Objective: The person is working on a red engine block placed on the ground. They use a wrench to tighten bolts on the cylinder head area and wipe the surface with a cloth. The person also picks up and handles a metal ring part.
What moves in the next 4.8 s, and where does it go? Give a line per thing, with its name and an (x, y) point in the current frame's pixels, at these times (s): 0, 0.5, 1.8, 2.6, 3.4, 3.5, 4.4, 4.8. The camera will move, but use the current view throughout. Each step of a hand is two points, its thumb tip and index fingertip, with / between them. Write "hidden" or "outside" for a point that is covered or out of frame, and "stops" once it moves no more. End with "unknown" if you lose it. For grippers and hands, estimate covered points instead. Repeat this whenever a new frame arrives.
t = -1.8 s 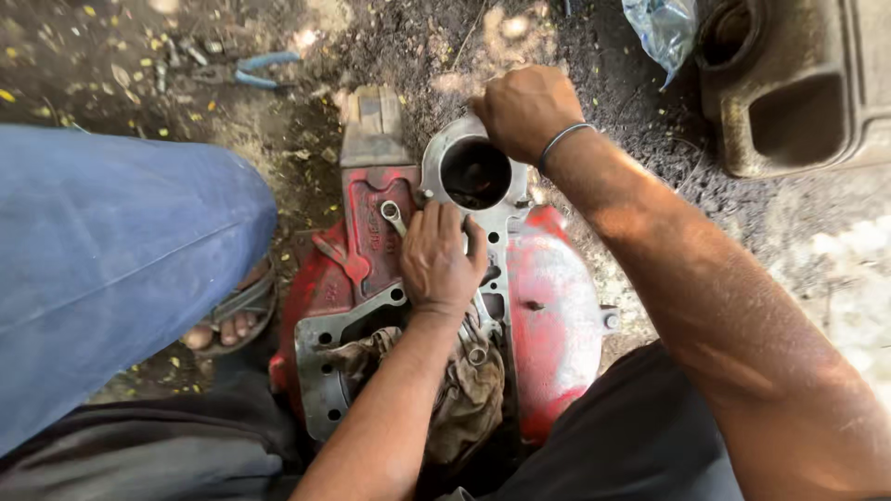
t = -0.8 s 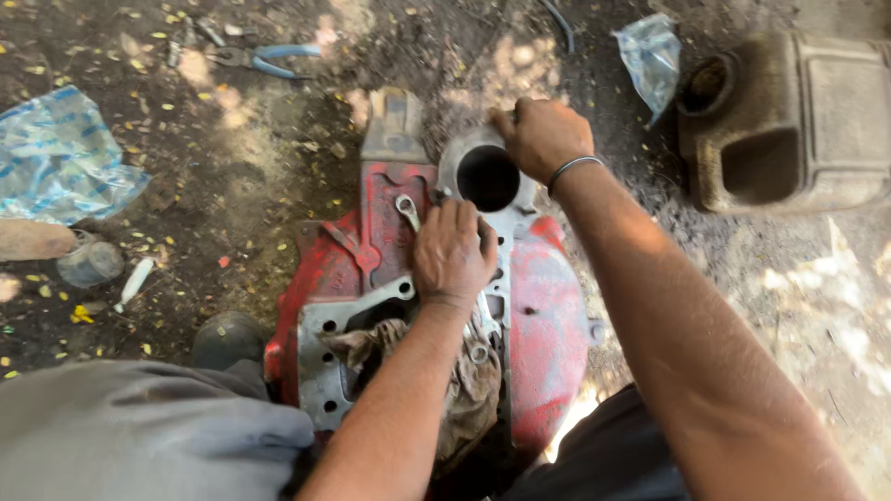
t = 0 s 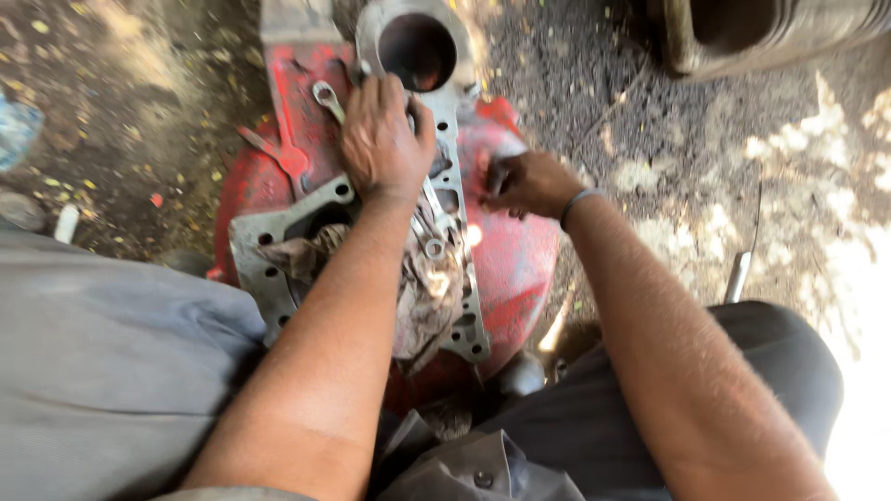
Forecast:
small metal nut: (490, 196) (511, 106) outside outside hidden hidden hidden hidden
left hand: (414, 99)/(397, 103) (414, 55)/(399, 67) (407, 28)/(394, 42) (404, 28)/(392, 44) stops
right hand: (490, 205)/(495, 198) (512, 87)/(518, 85) outside outside outside outside outside outside

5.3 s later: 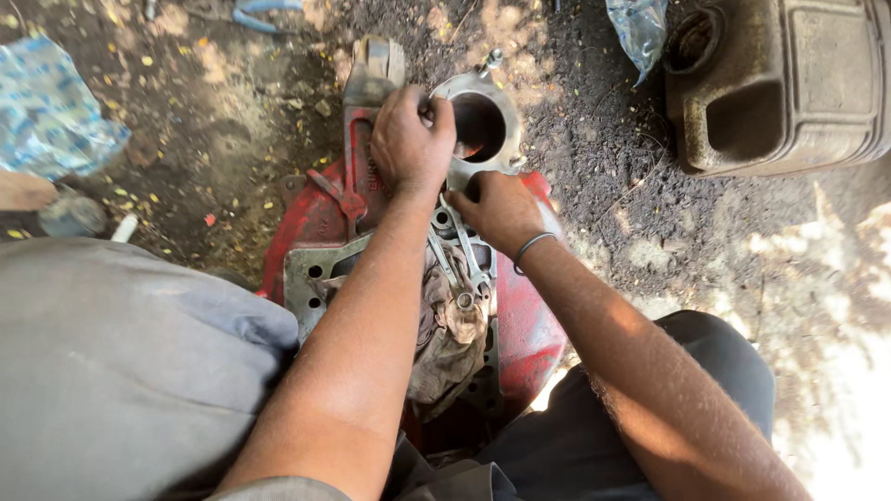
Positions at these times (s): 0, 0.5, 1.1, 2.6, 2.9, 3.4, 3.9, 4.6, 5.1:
long double ring spanner: (434, 244) (434, 244) (434, 244) (434, 244) (434, 244) (434, 244) (412, 207) (419, 204) (509, 197)
open-end wrench: (465, 245) (466, 257) (466, 221) (493, 105) (498, 106) (496, 112) (502, 108) stops
left hand: (437, 96)/(424, 103) (415, 64)/(414, 83) (423, 64)/(428, 83) (507, 114)/(513, 116) stops
right hand: (449, 200)/(476, 207) (451, 224)/(471, 212) (476, 180)/(492, 166) (458, 236)/(480, 220) (450, 235)/(472, 220) (456, 237)/(469, 226) (435, 246)/(453, 218) (433, 225)/(448, 215) (527, 204)/(532, 222)

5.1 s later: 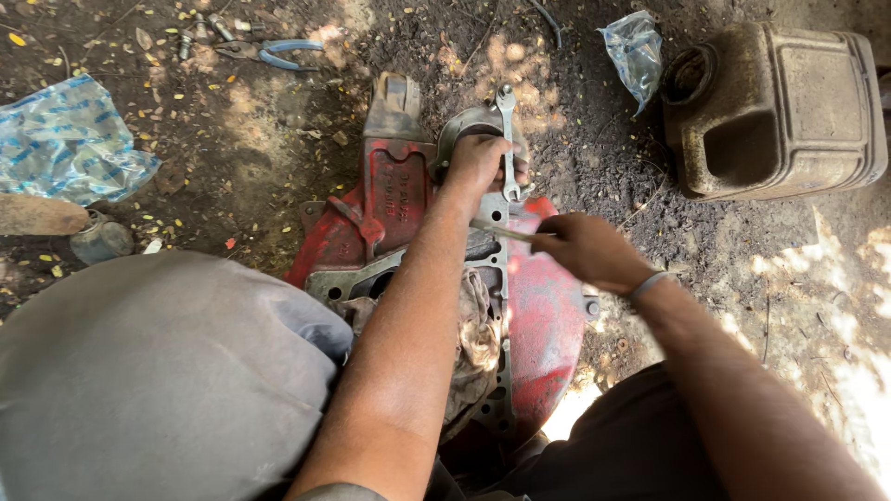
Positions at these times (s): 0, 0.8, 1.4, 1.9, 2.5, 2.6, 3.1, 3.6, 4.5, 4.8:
long double ring spanner: (518, 237) (569, 175) (579, 118) (564, 122) (523, 146) (520, 146) (546, 128) (568, 106) (570, 117) (567, 120)
open-end wrench: (508, 145) (508, 147) (502, 140) (500, 133) (493, 128) stops
left hand: (510, 148)/(519, 153) (511, 145)/(519, 150) (501, 134)/(515, 139) (498, 128)/(513, 133) (486, 122)/(499, 130) (486, 122)/(498, 129) (485, 122)/(499, 129) (488, 121)/(504, 131) (495, 116)/(502, 137) (494, 116)/(501, 138)
right hand: (535, 238)/(540, 254) (590, 188)/(578, 208) (552, 98)/(571, 135) (544, 100)/(560, 137) (526, 132)/(518, 164) (522, 133)/(513, 162) (540, 119)/(536, 155) (548, 87)/(579, 128) (539, 106)/(570, 135) (538, 105)/(564, 136)

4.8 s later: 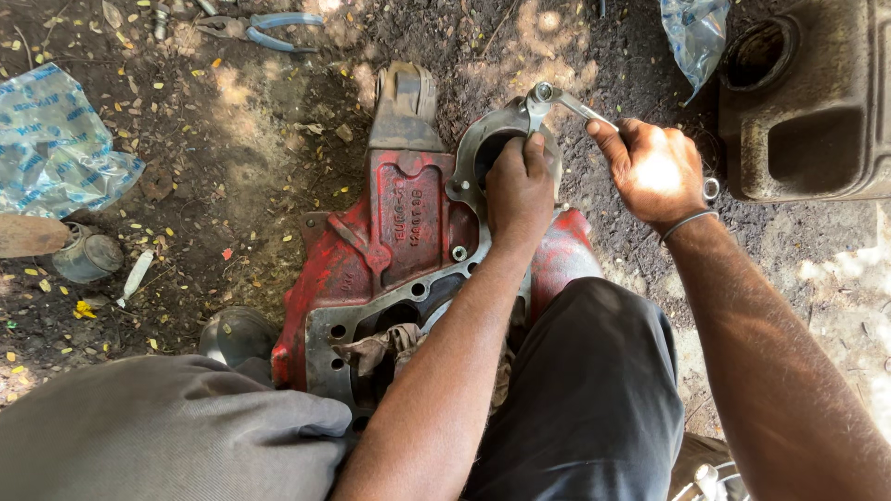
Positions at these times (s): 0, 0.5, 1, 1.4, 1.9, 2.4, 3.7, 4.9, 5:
long double ring spanner: (625, 139) (624, 142) (614, 145) (585, 188) (459, 136) (608, 34) (604, 36) (530, 39) (524, 40)
open-end wrench: (532, 141) (533, 140) (527, 143) (409, 71) (323, 146) (345, 146) (345, 144) (339, 137) (337, 142)
small metal nut: (543, 90) (544, 89) (537, 91) (542, 106) (526, 108) (565, 118) (569, 122) (540, 111) (537, 110)
left hand: (537, 132)/(541, 154) (535, 131)/(541, 152) (529, 140)/(527, 164) (431, 77)/(427, 93) (336, 146)/(338, 164) (353, 147)/(342, 158) (356, 148)/(349, 162) (351, 143)/(342, 154) (346, 144)/(339, 156)
right hand: (593, 124)/(618, 157) (589, 123)/(614, 158) (580, 146)/(611, 164) (569, 262)/(605, 203) (394, 186)/(394, 150) outside outside unknown

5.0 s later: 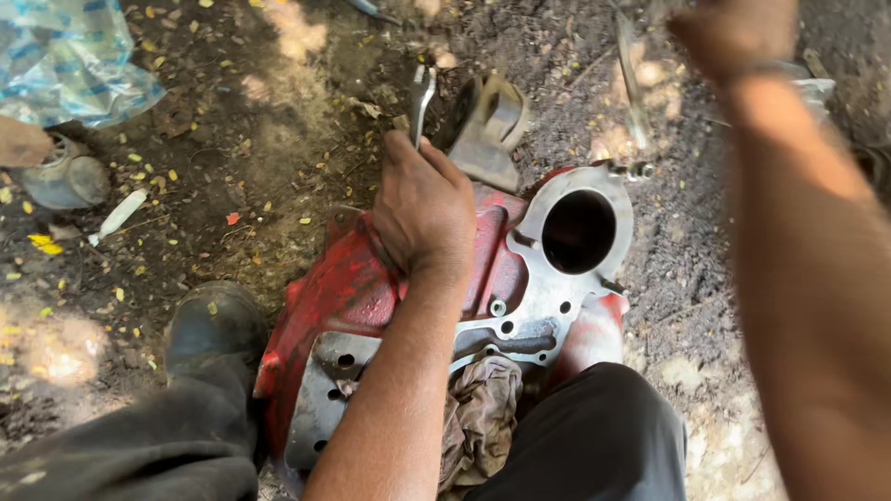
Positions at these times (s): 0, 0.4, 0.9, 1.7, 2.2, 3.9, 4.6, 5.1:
long double ring spanner: (629, 77) (571, 100) (571, 99) (760, 195) (774, 175) (695, 69) (627, 299) (687, 256)
small metal nut: (645, 170) (645, 170) (645, 170) (645, 170) (654, 164) (653, 164) (633, 189) (638, 179)
left hand: (426, 138)/(412, 147) (427, 139)/(411, 154) (428, 132)/(412, 143) (425, 140)/(409, 151) (422, 143)/(409, 152) (416, 143)/(381, 128) (415, 151)/(401, 160) (411, 148)/(386, 140)
right hand: outside/(682, 2) (686, 71)/(672, 66) (581, 122)/(564, 91) (756, 185)/(735, 211) (712, 170)/(732, 172) outside (596, 409)/(602, 367) (499, 18)/outside

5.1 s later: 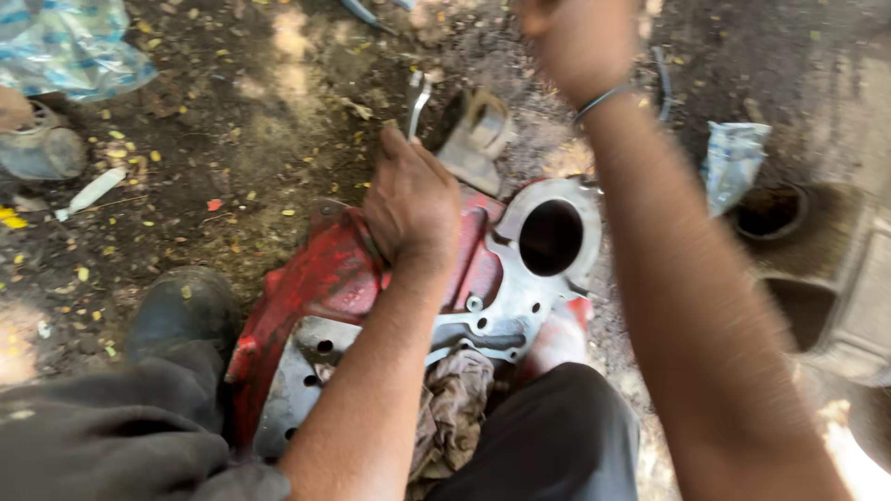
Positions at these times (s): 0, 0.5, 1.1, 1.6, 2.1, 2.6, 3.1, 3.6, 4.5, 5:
long double ring spanner: (654, 259) (688, 242) (555, 255) (596, 170) (620, 120) (647, 129) (658, 274) (548, 247) (719, 148) (720, 165)
open-end wrench: (412, 132) (419, 140) (413, 143) (420, 139) (415, 139) (416, 137) (416, 144) (411, 152) (418, 142) (419, 143)
left hand: (418, 140)/(394, 131) (423, 146)/(400, 141) (420, 150)/(404, 155) (429, 149)/(405, 137) (424, 147)/(407, 151) (425, 146)/(408, 157) (424, 152)/(408, 158) (420, 163)/(400, 154) (429, 153)/(413, 165) (428, 152)/(414, 163)
right hand: (509, 35)/(535, 9) (732, 251)/(771, 236) (486, 343)/(491, 305) unknown

